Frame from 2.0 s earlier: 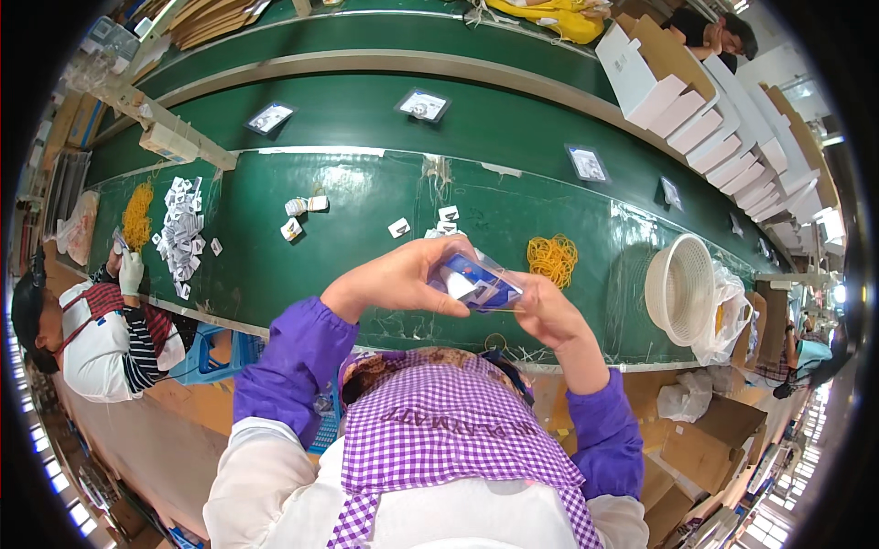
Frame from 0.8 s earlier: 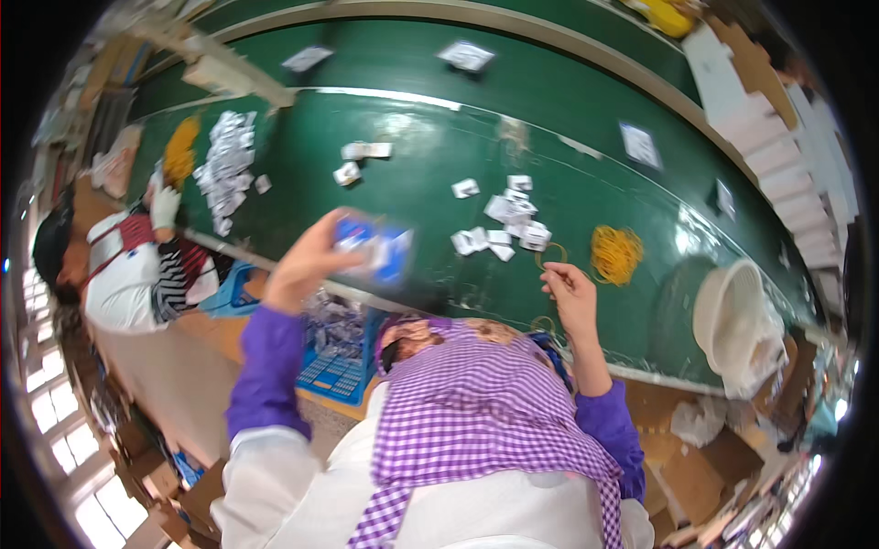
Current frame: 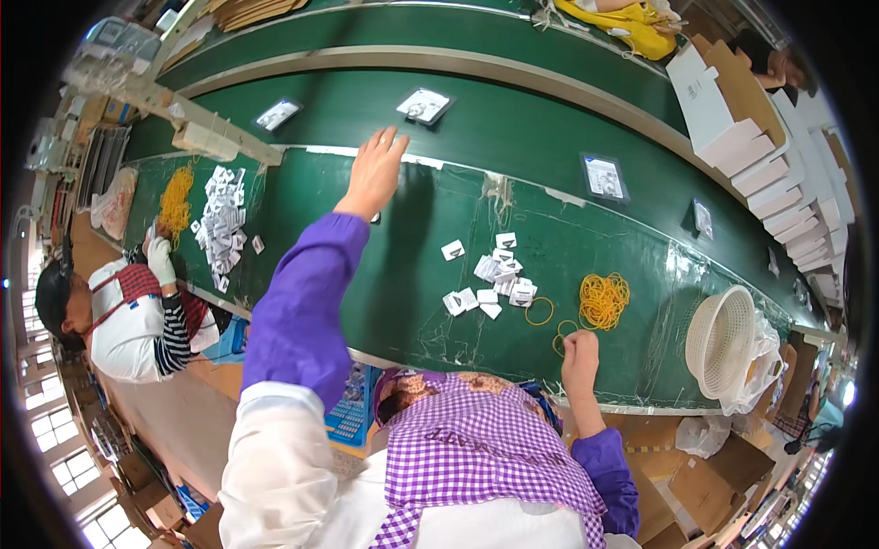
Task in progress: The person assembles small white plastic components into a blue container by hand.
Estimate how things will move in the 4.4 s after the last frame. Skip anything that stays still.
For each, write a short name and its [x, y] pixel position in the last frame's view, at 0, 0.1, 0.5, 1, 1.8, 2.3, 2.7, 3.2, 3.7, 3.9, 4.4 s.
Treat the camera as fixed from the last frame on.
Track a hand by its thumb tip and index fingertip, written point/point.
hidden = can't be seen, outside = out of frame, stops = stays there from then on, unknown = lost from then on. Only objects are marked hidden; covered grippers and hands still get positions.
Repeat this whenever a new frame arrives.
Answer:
blue blister pack: [424, 106] [427, 99] [462, 116] [498, 317] [444, 355] [461, 337] [479, 348] [498, 358] [514, 373] [511, 370] [518, 376]
small white folded tag: [505, 240] [505, 240] [505, 240] [505, 240] [505, 238] [521, 298] [518, 330] [518, 334] [528, 355] stops
left hand: [393, 165]/[405, 144] [403, 131]/[416, 114] [425, 137]/[427, 134] [458, 299]/[453, 277] [425, 319]/[436, 304] [450, 307]/[449, 290] [471, 314]/[468, 294] [491, 325]/[488, 308] [500, 332]/[498, 317] stops
right hand: [566, 346]/[570, 342] [573, 339]/[577, 334] [555, 318]/[557, 310] [501, 310]/[504, 304] [515, 243]/[510, 230] [531, 304]/[531, 301] [529, 333]/[527, 328] [532, 334]/[529, 314] [541, 349]/[535, 326] [534, 342]/[532, 327] [540, 365]/[529, 332]

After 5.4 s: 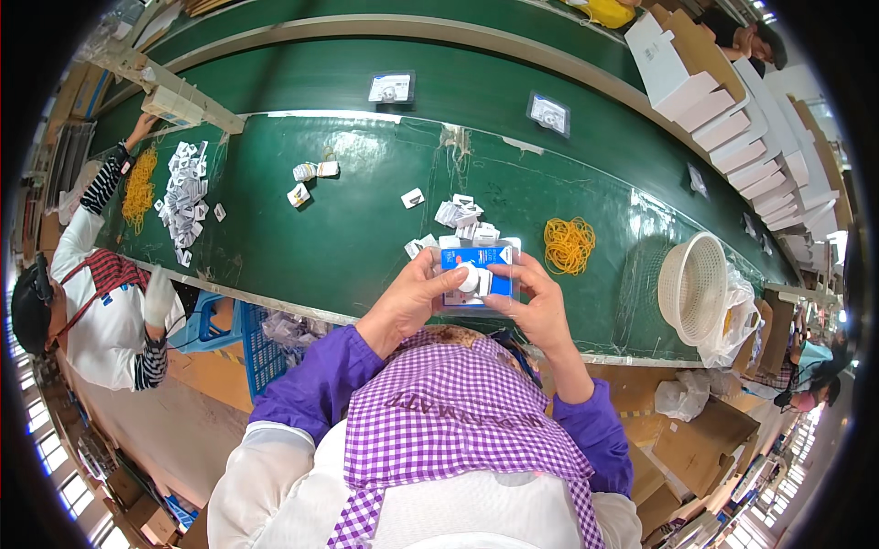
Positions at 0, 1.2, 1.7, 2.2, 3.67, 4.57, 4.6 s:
blue blister pack: [477, 274] [450, 285] [447, 288] [483, 291] [500, 195] [482, 224] [480, 223]
small white folded tag: [479, 281] [453, 290] [446, 291] [486, 294] [501, 204] [490, 227] [488, 225]
yellow rubber band: [500, 256] [500, 256] [502, 257] hidden [508, 227] [482, 227] [480, 225]
left hand: [466, 267]/[458, 258] [442, 288]/[432, 258] [433, 291]/[425, 262] [470, 292]/[466, 260] [478, 209]/[461, 175] [476, 230]/[461, 203] [474, 230]/[458, 202]
right hand: [490, 305]/[494, 271] [483, 295]/[483, 280] [517, 252]/[521, 245] [511, 268]/[509, 266] [596, 274]/[534, 228] [503, 255]/[491, 262] [501, 254]/[489, 260]

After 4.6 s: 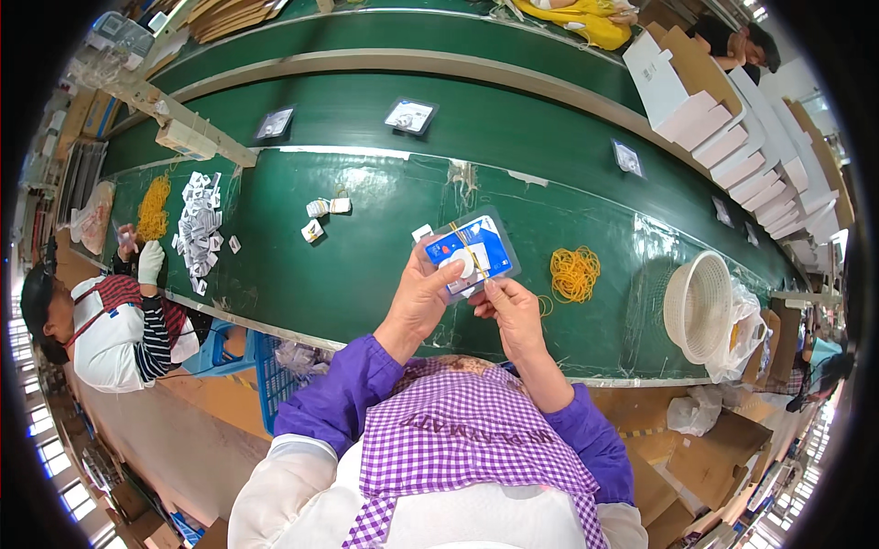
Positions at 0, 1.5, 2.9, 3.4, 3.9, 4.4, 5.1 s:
blue blister pack: [409, 117] [507, 215] [491, 320] [513, 322] [525, 327] [535, 331] [542, 335]
small white folded tag: hidden hidden [529, 291] [527, 311] [524, 326] [520, 318] [522, 314]
left hand: [461, 263]/[447, 237] [452, 218]/[458, 213] [454, 313]/[451, 297] [475, 314]/[468, 296] [489, 318]/[483, 300] [499, 318]/[488, 305] [504, 316]/[494, 299]
right hand: [490, 284]/[479, 290] [527, 260]/[518, 256] [534, 296]/[540, 296] [534, 313]/[537, 316] [535, 327]/[536, 328] [529, 330]/[526, 312] [531, 331]/[530, 307]

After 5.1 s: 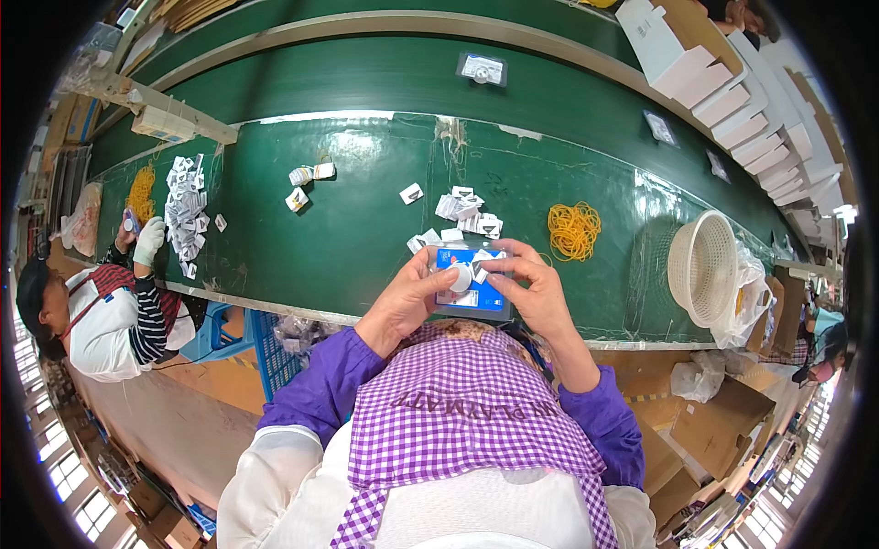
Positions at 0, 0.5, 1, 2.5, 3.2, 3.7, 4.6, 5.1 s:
blue blister pack: [471, 280] [474, 280] [478, 282] [480, 278] [477, 269] [473, 259] [475, 268] [447, 277]
small white folded tag: [482, 266] [482, 255] [479, 262] [489, 269] [483, 275] [476, 264] [482, 274] [450, 278]
left hand: [457, 267]/[454, 252] [462, 269]/[459, 250] [462, 272]/[465, 253] [459, 263]/[466, 251] [460, 256]/[463, 242] [455, 251]/[452, 233] [464, 270]/[456, 241] [439, 273]/[435, 260]
right hand: [493, 285]/[490, 259] [494, 277]/[498, 252] [496, 279]/[496, 260] [508, 291]/[509, 225] [493, 300]/[502, 233] [504, 292]/[531, 229] [508, 280]/[501, 276] [549, 266]/[553, 265]

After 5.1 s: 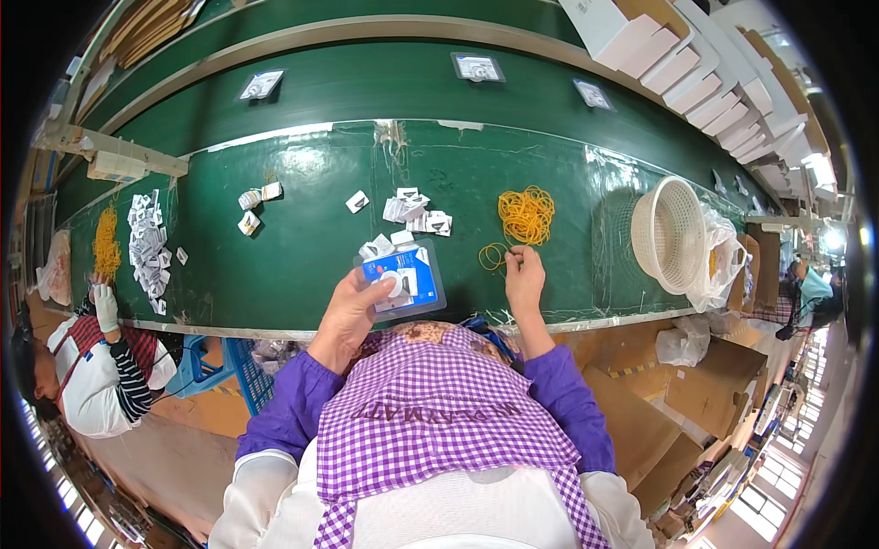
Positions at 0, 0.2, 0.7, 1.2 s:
blue blister pack: [402, 281] [409, 283] [427, 281] [453, 269]
small white folded tag: [405, 283] [412, 284] [431, 285] [457, 274]
left hand: [393, 279]/[389, 266] [398, 281]/[396, 267] [414, 280]/[415, 261] [431, 270]/[440, 249]
right hand: [508, 255]/[512, 254] [511, 254]/[514, 252] [523, 237]/[524, 237] [483, 278]/[481, 258]

